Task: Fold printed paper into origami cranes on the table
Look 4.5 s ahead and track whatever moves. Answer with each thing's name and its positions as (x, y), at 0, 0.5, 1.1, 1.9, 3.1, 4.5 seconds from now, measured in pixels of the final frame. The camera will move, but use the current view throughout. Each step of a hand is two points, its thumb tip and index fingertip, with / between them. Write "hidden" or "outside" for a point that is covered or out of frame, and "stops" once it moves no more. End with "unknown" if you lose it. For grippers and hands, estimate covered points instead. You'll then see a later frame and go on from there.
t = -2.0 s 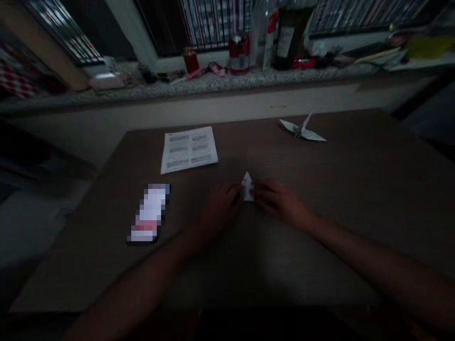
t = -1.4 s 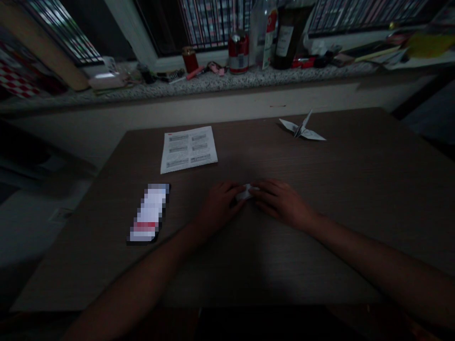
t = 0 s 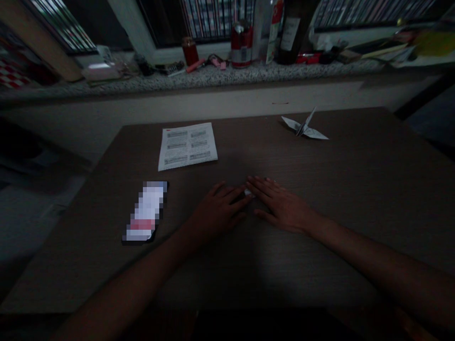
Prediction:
partly folded origami paper: (249, 191) (250, 191) (254, 189) (254, 191) (252, 194) (254, 201)
left hand: (245, 215)/(253, 199) (244, 217)/(253, 198) (245, 214)/(253, 198) (244, 201)/(247, 195) (243, 199)/(246, 196) (247, 200)/(248, 201)
right hand: (253, 214)/(246, 185) (254, 214)/(247, 183) (262, 203)/(255, 177) (262, 201)/(254, 181) (261, 200)/(256, 195) (258, 199)/(259, 200)

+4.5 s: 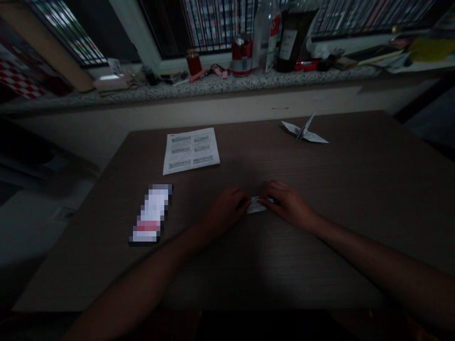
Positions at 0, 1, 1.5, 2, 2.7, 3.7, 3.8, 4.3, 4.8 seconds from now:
partly folded origami paper: (256, 204) (257, 205) (256, 203) (256, 199) (254, 198) (254, 192) stops
left hand: (249, 203)/(250, 203) (249, 204)/(248, 205) (241, 205)/(248, 206) (250, 210)/(249, 202) (245, 202)/(247, 200) (251, 225)/(255, 203) stops
right hand: (259, 201)/(261, 202) (267, 203)/(263, 205) (267, 201)/(263, 200) (267, 206)/(259, 200) (264, 200)/(257, 197) (267, 211)/(254, 189) (262, 216)/(250, 192) (262, 207)/(253, 183) (267, 199)/(258, 177)

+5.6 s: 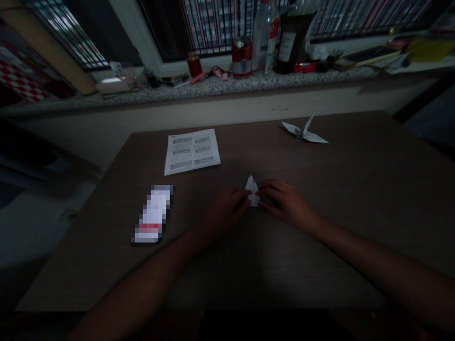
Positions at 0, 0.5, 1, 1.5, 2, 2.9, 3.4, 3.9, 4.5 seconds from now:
partly folded origami paper: (252, 192) (251, 192) (252, 192) (251, 193) (251, 193) (252, 195) (253, 200) (253, 202) (252, 195)
left hand: (248, 202)/(253, 194) (247, 201)/(247, 185) (248, 202)/(251, 186) (248, 202)/(249, 189) (247, 202)/(248, 196) (247, 210)/(250, 201) (247, 209)/(249, 204) (247, 213)/(251, 206) (251, 217)/(250, 198)
right hand: (260, 204)/(257, 195) (259, 203)/(255, 185) (260, 204)/(255, 187) (261, 204)/(255, 192) (261, 202)/(257, 198) (263, 205)/(255, 204) (266, 210)/(254, 205) (269, 211)/(254, 206) (266, 213)/(253, 202)

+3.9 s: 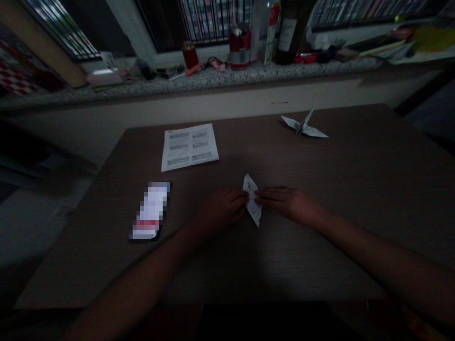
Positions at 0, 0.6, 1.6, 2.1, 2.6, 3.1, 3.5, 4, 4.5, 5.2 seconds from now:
left hand: (245, 208)/(250, 202) (250, 213)/(249, 193) (246, 203)/(248, 195) (242, 204)/(247, 196) (242, 214)/(249, 202) (243, 218)/(252, 204) (243, 218)/(252, 205) (241, 216)/(251, 202) (241, 214)/(250, 203) (242, 205)/(246, 197)
right hand: (267, 207)/(252, 202) (265, 209)/(251, 198) (260, 206)/(248, 195) (261, 204)/(245, 196) (261, 204)/(244, 198) (262, 206)/(245, 199) (261, 211)/(246, 199) (261, 215)/(246, 199) (260, 213)/(245, 202) (261, 208)/(252, 199)

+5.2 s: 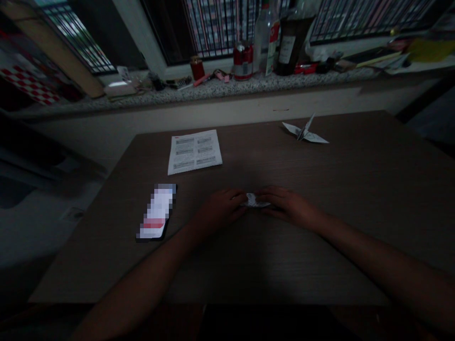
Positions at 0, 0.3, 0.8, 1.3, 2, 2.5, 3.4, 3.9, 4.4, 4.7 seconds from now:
left hand: (244, 208)/(249, 201) (244, 203)/(247, 200) (248, 202)/(250, 198) (243, 199)/(239, 199) (247, 202)/(245, 191) (246, 202)/(249, 189) (248, 204)/(251, 196) (246, 207)/(251, 201) (253, 212)/(254, 203) (249, 209)/(245, 194)
right hand: (263, 211)/(254, 202) (265, 205)/(257, 200) (264, 199)/(255, 192) (262, 211)/(248, 201) (260, 205)/(256, 200) (259, 203)/(256, 186) (260, 203)/(257, 196) (264, 208)/(252, 201) (267, 211)/(253, 204) (266, 212)/(254, 204)

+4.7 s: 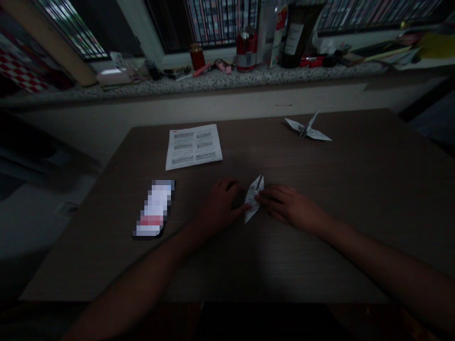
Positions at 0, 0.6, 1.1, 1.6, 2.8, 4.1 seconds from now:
partly folded origami paper: (254, 198) (253, 201) (258, 205) (260, 206) (263, 210) (247, 200)
left hand: (249, 207)/(246, 191) (246, 201)/(246, 195) (251, 205)/(250, 199) (255, 202)/(253, 199) (259, 205)/(254, 203) (245, 196)/(244, 194)
right hand: (267, 210)/(254, 202) (266, 212)/(256, 205) (261, 202)/(256, 198) (263, 202)/(262, 203) (263, 202)/(266, 208) (264, 210)/(248, 205)

